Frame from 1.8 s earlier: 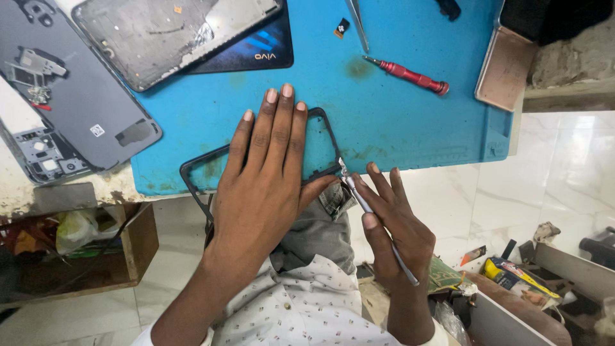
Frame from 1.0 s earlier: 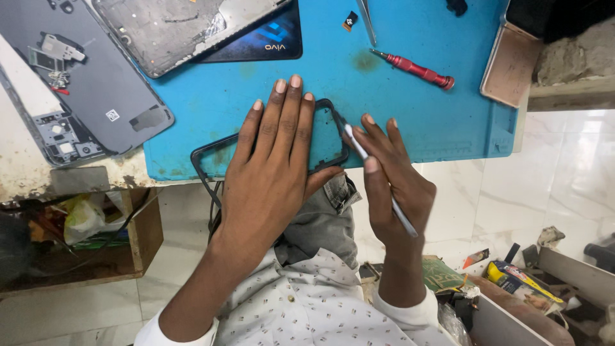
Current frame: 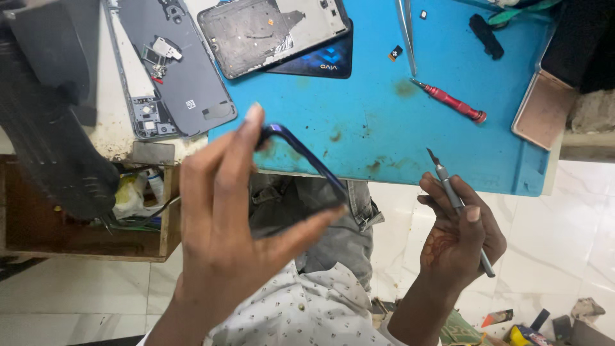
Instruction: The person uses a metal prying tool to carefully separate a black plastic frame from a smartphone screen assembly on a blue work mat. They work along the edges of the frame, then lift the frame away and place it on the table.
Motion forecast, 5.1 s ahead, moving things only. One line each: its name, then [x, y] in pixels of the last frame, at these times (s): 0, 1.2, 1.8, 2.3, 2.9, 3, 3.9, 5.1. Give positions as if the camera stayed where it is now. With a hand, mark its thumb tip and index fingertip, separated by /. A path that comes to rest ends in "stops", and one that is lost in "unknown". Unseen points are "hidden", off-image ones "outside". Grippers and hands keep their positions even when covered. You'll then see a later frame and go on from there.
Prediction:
black plastic phone frame: [288, 185] [489, 98] [498, 101] [418, 138] [284, 146] [287, 145] [283, 140] [298, 129]
silver metal prying knife: [461, 213] [520, 179] [524, 181] [476, 181] [399, 164] [395, 191] [392, 161] [400, 212]
left hand: [341, 209]/[255, 116] [353, 186]/[333, 112] [400, 265]/[412, 232] [366, 281]/[356, 231] [336, 185]/[327, 130] [337, 185]/[324, 129] [336, 179]/[304, 112] [345, 187]/[330, 139]
right hand: [475, 207]/[455, 183] [512, 147]/[530, 169] [512, 154]/[527, 174] [453, 163]/[472, 173] [384, 169]/[389, 148] [393, 184]/[404, 162] [386, 150]/[388, 137] [396, 197]/[394, 183]

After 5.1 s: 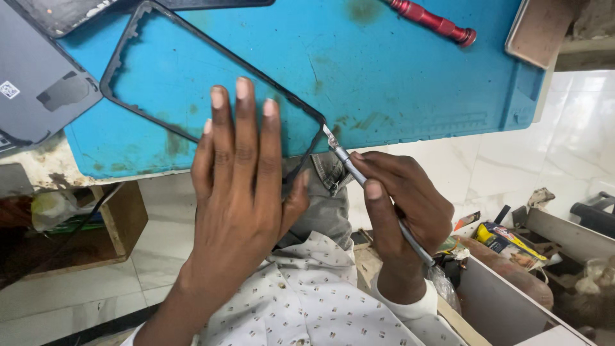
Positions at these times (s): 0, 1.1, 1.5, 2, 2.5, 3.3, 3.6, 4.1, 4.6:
silver metal prying knife: [379, 196] [371, 175] [372, 170] [352, 186] [358, 188] [343, 173] [344, 174] [359, 189] [343, 169]
left hand: [303, 169]/[266, 107] [317, 160]/[263, 86] [320, 158]/[266, 83] [303, 168]/[269, 97] [311, 177]/[261, 80] [305, 169]/[255, 76] [303, 168]/[249, 71] [311, 171]/[257, 74] [310, 166]/[256, 72]
right hand: [371, 177]/[367, 157] [361, 160]/[357, 142] [362, 158]/[360, 139] [346, 178]/[332, 157] [356, 178]/[333, 158] [351, 171]/[325, 143] [349, 163]/[323, 136] [352, 173]/[329, 144] [340, 160]/[317, 129]

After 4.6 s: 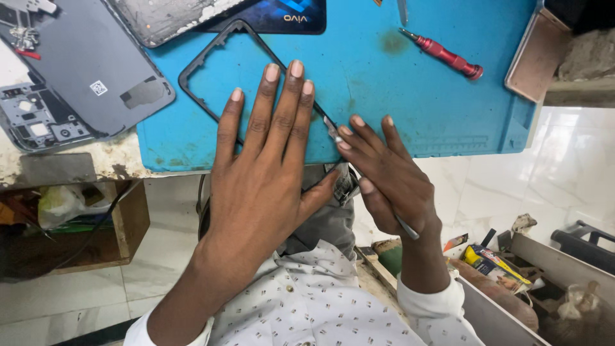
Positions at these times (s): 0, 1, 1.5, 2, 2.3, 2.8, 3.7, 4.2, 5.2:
black plastic phone frame: [263, 115] [267, 113] [264, 112] [261, 108] [269, 111] [271, 115] [257, 127] stops
silver metal prying knife: [371, 178] [370, 176] [372, 184] [356, 162] [360, 167] [348, 154] [377, 189] [370, 177] [354, 164]
left hand: [340, 174]/[303, 91] [343, 182]/[275, 61] [340, 186]/[275, 66] [337, 182]/[270, 59] [338, 184]/[278, 62] [334, 184]/[275, 62] [286, 123]/[223, 46] [288, 124]/[233, 48] [290, 124]/[240, 44]
right hand: [368, 170]/[350, 142] [363, 165]/[342, 134] [363, 168]/[344, 140] [350, 155]/[332, 122] [355, 158]/[337, 122] [344, 150]/[324, 114] [365, 175]/[344, 144] [363, 167]/[340, 136] [345, 154]/[319, 117]

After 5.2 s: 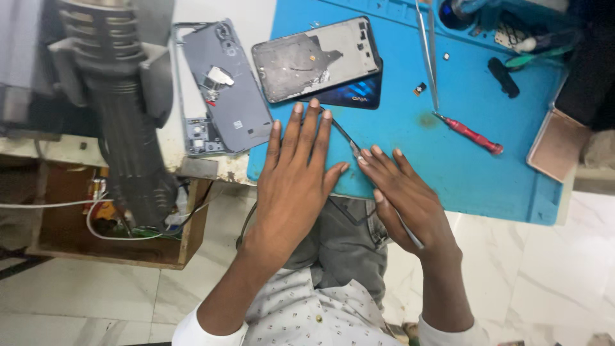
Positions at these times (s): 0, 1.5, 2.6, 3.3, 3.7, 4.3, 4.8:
black plastic phone frame: [325, 161] [336, 158] [337, 162] [336, 166] [337, 163] [356, 229] [343, 176]
silver metal prying knife: [386, 197] [360, 158] [378, 168] [362, 148] [401, 165] [442, 244] [444, 186]
left hand: [346, 164]/[325, 113] [337, 157]/[302, 110] [340, 159]/[305, 110] [339, 162]/[305, 112] [339, 160]/[306, 110] [309, 233]/[307, 222] [301, 147]/[301, 135]
right hand: [381, 190]/[366, 161] [359, 155]/[345, 127] [368, 165]/[352, 137] [352, 149]/[333, 123] [392, 159]/[378, 135] [394, 236]/[405, 232] [415, 188]/[426, 180]

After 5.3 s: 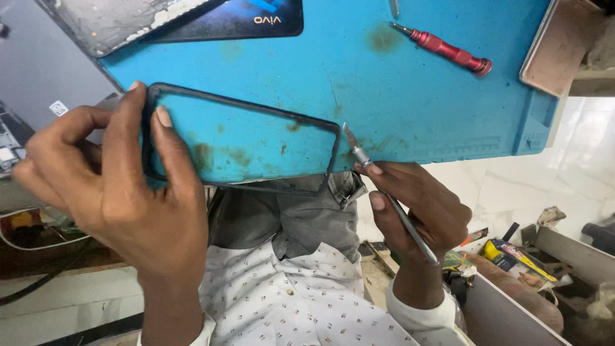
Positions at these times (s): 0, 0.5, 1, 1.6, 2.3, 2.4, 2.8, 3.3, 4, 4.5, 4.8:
black plastic phone frame: [240, 139] [234, 136] [236, 136] [238, 136] [230, 146] [227, 159] [244, 148] [232, 162] [229, 143] [229, 136] [228, 135]
silver metal prying knife: [390, 194] [379, 193] [390, 193] [374, 174] [373, 180] [369, 182] [383, 170] [370, 184] [369, 174] [368, 170] [370, 167]
left hand: [153, 153]/[139, 113] [244, 134]/[174, 66] [221, 117]/[181, 63] [221, 117]/[180, 62] [263, 151]/[281, 110] [274, 155]/[280, 128] [297, 135]/[302, 131] [291, 137]/[291, 135] [190, 129]/[188, 129] [193, 129]/[140, 73] [194, 127]/[144, 71]
right hand: [375, 184]/[381, 166] [362, 180]/[364, 167] [370, 181]/[373, 168] [352, 167]/[352, 152] [352, 164]/[348, 146] [352, 169]/[347, 152] [364, 161]/[362, 142] [351, 174]/[351, 156] [347, 164]/[345, 149] [339, 157]/[334, 141] [342, 156]/[337, 140]

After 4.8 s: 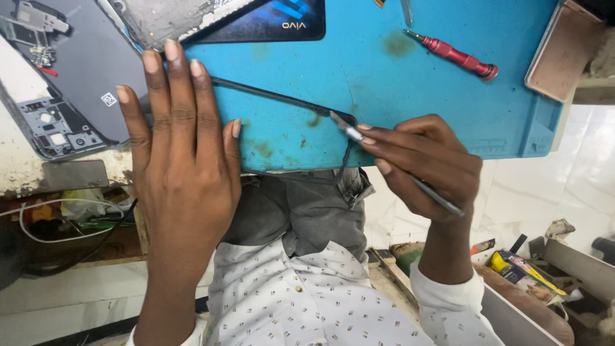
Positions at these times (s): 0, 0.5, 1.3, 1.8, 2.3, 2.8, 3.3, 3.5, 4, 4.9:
black plastic phone frame: [264, 130] [272, 124] [305, 139] [303, 134] [301, 136] [290, 136] [292, 134] [293, 135] [288, 135] [288, 291]
silver metal prying knife: [396, 163] [400, 158] [416, 185] [400, 169] [391, 163] [337, 142] [332, 141] [348, 152] [312, 128] [502, 194]
left hand: [234, 120]/[194, 67] [236, 107]/[170, 71] [223, 133]/[226, 98] [227, 115]/[234, 86] [230, 108]/[228, 89] [226, 106]/[221, 89] [232, 101]/[223, 86] [233, 104]/[227, 81] [226, 104]/[222, 86] [219, 193]/[222, 165]
right hand: [369, 153]/[366, 138] [371, 148]/[367, 130] [399, 175]/[392, 158] [386, 158]/[367, 137] [371, 151]/[352, 125] [325, 135]/[295, 108] [329, 140]/[300, 112] [334, 144]/[306, 116] [305, 128]/[275, 96] [522, 198]/[486, 160]

